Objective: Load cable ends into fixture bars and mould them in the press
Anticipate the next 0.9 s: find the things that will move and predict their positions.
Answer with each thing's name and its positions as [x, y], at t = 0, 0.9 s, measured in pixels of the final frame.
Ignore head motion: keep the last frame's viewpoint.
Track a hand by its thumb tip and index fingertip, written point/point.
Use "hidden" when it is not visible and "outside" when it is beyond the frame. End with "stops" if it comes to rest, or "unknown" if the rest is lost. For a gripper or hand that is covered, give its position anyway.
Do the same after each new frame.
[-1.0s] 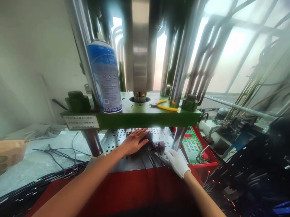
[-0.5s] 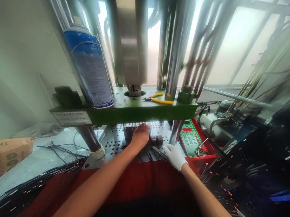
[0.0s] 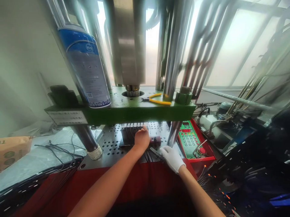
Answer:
left hand: [144, 134]/[144, 128] [139, 133]/[138, 129]

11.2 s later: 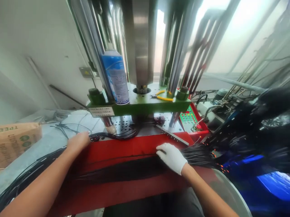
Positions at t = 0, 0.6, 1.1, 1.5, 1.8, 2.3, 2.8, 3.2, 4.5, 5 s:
bunch of black cables with orange tips: hidden hidden hidden hidden hidden [103, 172] [101, 166] [102, 166] [174, 154] [177, 153]
bunch of black cables with moulded ends: [120, 136] [128, 136] stops
left hand: [94, 135]/[90, 135] [104, 178]/[102, 168] [100, 168]/[97, 167] [86, 185]/[88, 184] [89, 175]/[88, 180] [92, 176]/[97, 168] [90, 181]/[98, 170] [90, 171]/[96, 166] unknown
right hand: [159, 151]/[158, 148] [166, 141]/[165, 141] [163, 143]/[163, 140] [149, 146]/[148, 142] [123, 169]/[125, 156] [119, 167]/[117, 167] [119, 159]/[117, 157] [119, 162]/[116, 160] [207, 128]/[202, 125] [189, 144]/[186, 138]

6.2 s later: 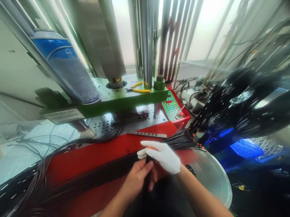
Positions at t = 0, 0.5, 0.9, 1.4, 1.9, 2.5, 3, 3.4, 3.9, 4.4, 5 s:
metal fixture bar with pins: [149, 134] [149, 134] [146, 135] [150, 130] [152, 125] [151, 125] [150, 125] [150, 124] [149, 123] [149, 124] [145, 124]
bunch of black cables with orange tips: [149, 166] [143, 169] [134, 156] [138, 146] stops
left hand: [154, 160]/[156, 177] [149, 154]/[152, 165] [140, 138]/[143, 140] [145, 131]/[145, 135] [147, 133]/[145, 138] [148, 135]/[146, 139] [148, 133]/[147, 139] [144, 132]/[144, 138] [147, 134]/[144, 140] [144, 132]/[143, 138] [145, 135]/[142, 144]
right hand: [149, 152]/[141, 143] [143, 153]/[135, 144] [146, 137]/[149, 132] [154, 131]/[154, 130] [151, 123]/[148, 124] [150, 122]/[147, 119] [149, 123]/[146, 119] [149, 122]/[146, 117] [149, 124]/[145, 119] [149, 123]/[145, 119] [148, 126]/[143, 121]

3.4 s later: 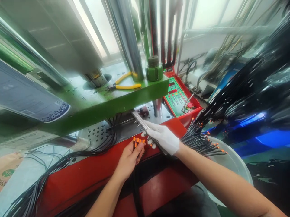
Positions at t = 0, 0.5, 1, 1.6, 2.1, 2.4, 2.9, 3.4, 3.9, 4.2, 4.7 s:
metal fixture bar with pins: [149, 131] [147, 130] [147, 132] [142, 133] [140, 133] [139, 134] [143, 130] [144, 129] [143, 131] [141, 133] [144, 132]
left hand: [142, 143]/[143, 149] [147, 145]/[144, 153] [142, 143]/[142, 149] [144, 147]/[140, 159] [144, 147]/[144, 159] [144, 147]/[144, 159] [143, 146]/[142, 155] [139, 146]/[142, 152] [142, 146]/[143, 152] [143, 148]/[145, 151] [136, 141]/[136, 145]
right hand: [147, 130]/[142, 122] [146, 133]/[142, 123] [147, 132]/[142, 124] [145, 137]/[139, 128] [145, 139]/[139, 128] [145, 140]/[139, 129] [147, 137]/[141, 126] [146, 134]/[142, 124] [145, 136]/[141, 126] [144, 139]/[140, 128] [144, 143]/[139, 133]

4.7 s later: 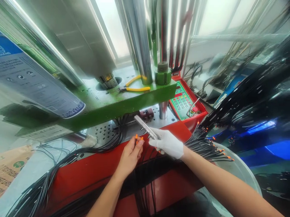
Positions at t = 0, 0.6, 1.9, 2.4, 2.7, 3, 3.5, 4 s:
left hand: [142, 141]/[142, 145] [145, 144]/[143, 155] [142, 141]/[145, 146] [143, 142]/[145, 148] [143, 142]/[145, 149] [147, 143]/[145, 154] [138, 140]/[144, 144] [141, 143]/[145, 144]

